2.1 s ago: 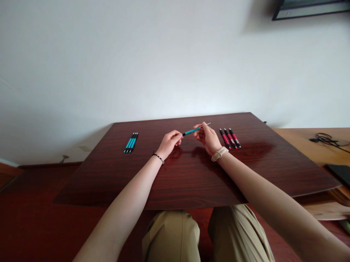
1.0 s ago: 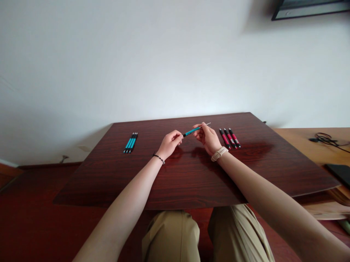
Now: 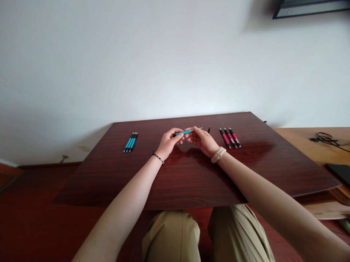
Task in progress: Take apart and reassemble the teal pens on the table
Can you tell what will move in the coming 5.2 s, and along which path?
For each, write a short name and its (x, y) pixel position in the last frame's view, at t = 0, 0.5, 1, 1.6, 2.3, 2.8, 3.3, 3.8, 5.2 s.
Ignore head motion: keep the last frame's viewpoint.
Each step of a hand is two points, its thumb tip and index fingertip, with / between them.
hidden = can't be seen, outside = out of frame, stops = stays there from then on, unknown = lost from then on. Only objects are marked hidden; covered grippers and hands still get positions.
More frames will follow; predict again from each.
black pen grip with silver tip: (209, 130) (209, 130) (209, 130) (207, 127) (206, 123) (207, 121) (207, 121) (205, 121) (195, 128)
left hand: (183, 135)/(183, 134) (183, 135)/(182, 135) (188, 139)/(187, 139) (182, 132)/(184, 133) (186, 135)/(187, 136) stops
right hand: (194, 127)/(187, 132) (193, 128)/(184, 131) (188, 132)/(181, 133) (202, 131)/(199, 118) (200, 130)/(197, 124) (203, 124)/(205, 115) (206, 121)/(209, 117) (205, 121)/(207, 119) (195, 129)/(193, 128)

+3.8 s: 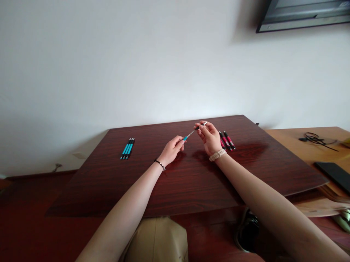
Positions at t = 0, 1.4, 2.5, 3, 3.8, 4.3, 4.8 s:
black pen grip with silver tip: (200, 127) (191, 134) (193, 134) (192, 135) stops
left hand: (184, 142)/(186, 143) (184, 141)/(186, 143) (174, 134)/(177, 137) (173, 134)/(175, 137) stops
right hand: (200, 127)/(202, 124) (190, 134)/(189, 133) (191, 133)/(192, 133) (192, 132)/(194, 136) (189, 135)/(191, 136) (189, 136)/(190, 137) (188, 137)/(189, 134)

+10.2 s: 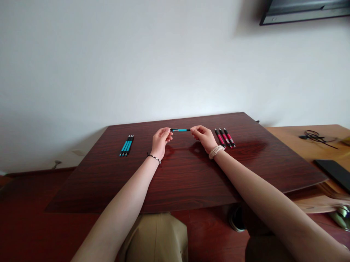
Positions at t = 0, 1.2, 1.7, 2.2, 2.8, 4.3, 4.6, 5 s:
teal pen: (180, 130) (178, 130) (179, 131) (178, 131) (182, 131) (197, 145) (197, 146) (201, 140)
black pen grip with silver tip: (190, 130) (189, 130) (190, 131) (189, 131) (194, 130) (209, 143) (210, 144) (212, 138)
left hand: (170, 129)/(170, 131) (169, 130)/(168, 131) (169, 130)/(169, 131) (169, 130)/(169, 131) (172, 131)/(172, 132) (186, 147)/(187, 145) (188, 150)/(186, 147) (186, 146)/(185, 145)
right hand: (191, 130)/(192, 132) (230, 171)/(222, 178) unknown

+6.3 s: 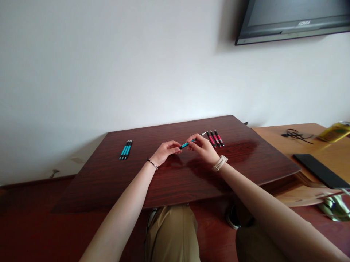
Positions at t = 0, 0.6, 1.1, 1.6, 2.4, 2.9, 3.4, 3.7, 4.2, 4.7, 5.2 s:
teal pen: (189, 143) (193, 141) (193, 142) (197, 146) (194, 150) (201, 142) (207, 138) stops
black pen grip with silver tip: (199, 137) (202, 134) (198, 131) (198, 136) (191, 138) (199, 134) (204, 132) (204, 133) (203, 135) (203, 133) (206, 134)
left hand: (181, 150)/(181, 147) (184, 150)/(184, 152) (189, 155)/(186, 157) (197, 162)/(195, 139) (198, 165)/(195, 138) (207, 154)/(203, 134) (215, 149)/(208, 133) (215, 147)/(207, 133) (212, 147)/(205, 134) (211, 147)/(207, 135) (213, 147)/(210, 136)
right hand: (189, 143)/(189, 143) (193, 142)/(190, 134) (192, 145)/(192, 130) (196, 148)/(199, 142) (194, 153)/(193, 146) (211, 138)/(210, 134) (219, 134)/(219, 130) (219, 134)/(218, 129) (221, 134)/(221, 129) (221, 139)/(223, 132) (221, 137)/(224, 131)

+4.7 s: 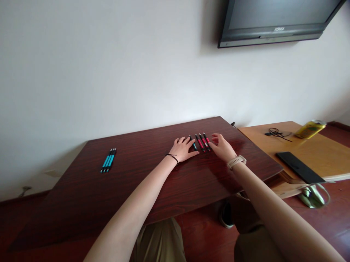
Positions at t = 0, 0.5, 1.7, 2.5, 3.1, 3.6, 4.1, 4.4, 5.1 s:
left hand: (200, 152)/(196, 140) (202, 153)/(199, 141) (202, 154)/(197, 140) (202, 154)/(196, 140) (202, 154)/(197, 140) (198, 152)/(195, 140) (201, 154)/(195, 142) (197, 155)/(192, 143) (111, 169)/(107, 172)
right hand: (210, 143)/(212, 136) (210, 142)/(212, 135) (212, 147)/(208, 140) (213, 148)/(209, 145) (212, 148)/(210, 145) (199, 150)/(198, 150) (184, 168)/(185, 171) (184, 170)/(186, 172) (183, 171)/(186, 175)

